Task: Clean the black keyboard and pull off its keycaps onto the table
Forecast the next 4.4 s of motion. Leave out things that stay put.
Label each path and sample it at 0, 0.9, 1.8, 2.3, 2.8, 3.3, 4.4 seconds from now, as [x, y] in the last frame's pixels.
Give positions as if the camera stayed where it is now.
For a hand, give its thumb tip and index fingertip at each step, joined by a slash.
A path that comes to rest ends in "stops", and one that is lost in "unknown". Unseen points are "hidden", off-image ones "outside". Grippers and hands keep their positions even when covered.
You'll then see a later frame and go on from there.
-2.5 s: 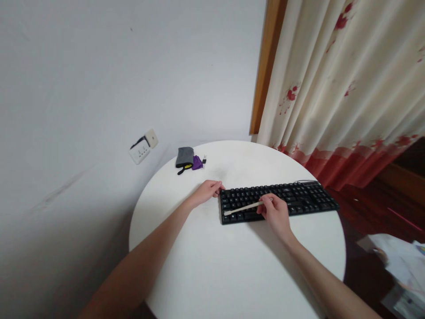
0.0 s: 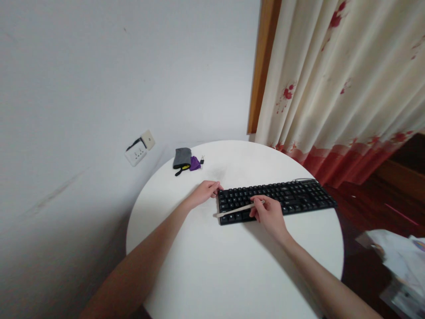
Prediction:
cream-colored toothbrush: [239, 209] [286, 202] [347, 192] [323, 195] [294, 197] [235, 226] [259, 226]
right hand: [253, 196]/[250, 200] [298, 191]/[297, 196] [361, 184]/[358, 186] unknown

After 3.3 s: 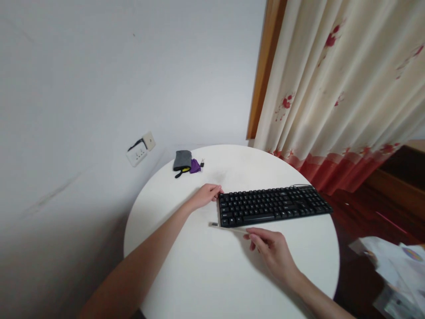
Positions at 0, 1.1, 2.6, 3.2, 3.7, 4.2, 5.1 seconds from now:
cream-colored toothbrush: [236, 229] [259, 231] [243, 230] [252, 229] [274, 226] [303, 222] [350, 218]
right hand: [251, 235]/[245, 234] [278, 239]/[275, 239] [262, 236]/[255, 234] [270, 231]/[266, 231] [291, 230]/[287, 230] [323, 226]/[320, 226] [369, 223]/[369, 223]

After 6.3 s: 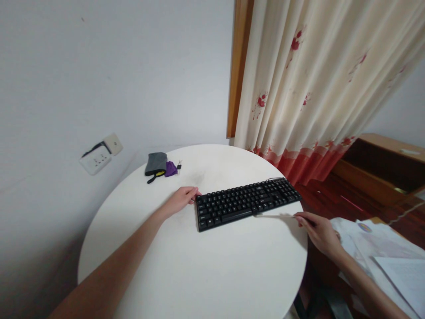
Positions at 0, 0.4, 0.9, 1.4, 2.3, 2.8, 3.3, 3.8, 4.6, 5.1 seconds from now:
cream-colored toothbrush: [282, 216] [314, 208] [320, 190] [227, 181] [232, 184] [266, 178] [301, 173] [256, 175] [209, 204] [207, 212]
right hand: [298, 218]/[295, 218] [329, 211]/[329, 211] [335, 199]/[331, 205] [237, 175]/[237, 179] [240, 178]/[242, 182] [275, 173]/[276, 176] [312, 168]/[313, 171] [268, 175]/[265, 178] [216, 212]/[211, 204] [215, 229]/[210, 212]

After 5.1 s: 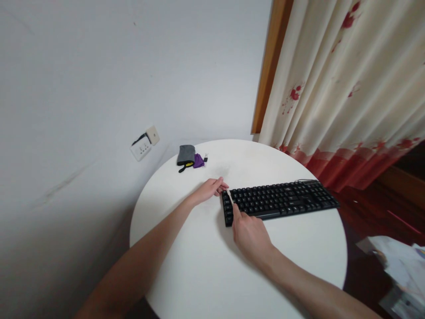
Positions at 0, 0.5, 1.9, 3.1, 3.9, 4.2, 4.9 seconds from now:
cream-colored toothbrush: [233, 204] [233, 207] [260, 222] [242, 203] [253, 216] [256, 220] [254, 231]
right hand: [241, 221]/[236, 204] [246, 230]/[237, 209] [273, 246]/[262, 226] [249, 219]/[245, 206] [264, 234]/[255, 217] [267, 239]/[257, 222] [263, 255]/[256, 236]

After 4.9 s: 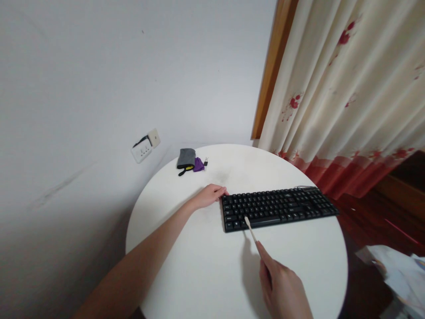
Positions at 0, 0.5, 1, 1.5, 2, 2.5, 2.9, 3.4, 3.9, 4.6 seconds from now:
cream-colored toothbrush: [254, 238] [261, 210] [248, 205] [250, 211] [259, 221] [266, 227] [268, 234] [271, 215] [254, 202] [261, 216]
right hand: [264, 264]/[256, 244] [270, 227]/[265, 214] [254, 216]/[250, 207] [258, 228]/[252, 215] [272, 237]/[261, 221] [280, 247]/[269, 229] [281, 255]/[270, 237] [281, 231]/[273, 220] [261, 212]/[254, 204] [272, 230]/[263, 217]

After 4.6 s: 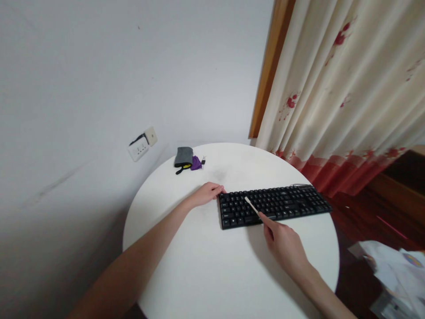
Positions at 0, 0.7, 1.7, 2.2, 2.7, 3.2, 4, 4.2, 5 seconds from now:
cream-colored toothbrush: [258, 213] [269, 227] [255, 200] [256, 208] [262, 216] [274, 227] [281, 210] [264, 198] [263, 212]
right hand: [268, 226]/[260, 214] [282, 244]/[271, 228] [260, 208]/[255, 203] [261, 221]/[257, 210] [274, 233]/[265, 218] [288, 246]/[276, 230] [292, 225]/[285, 214] [271, 209]/[264, 200] [272, 230]/[265, 216]

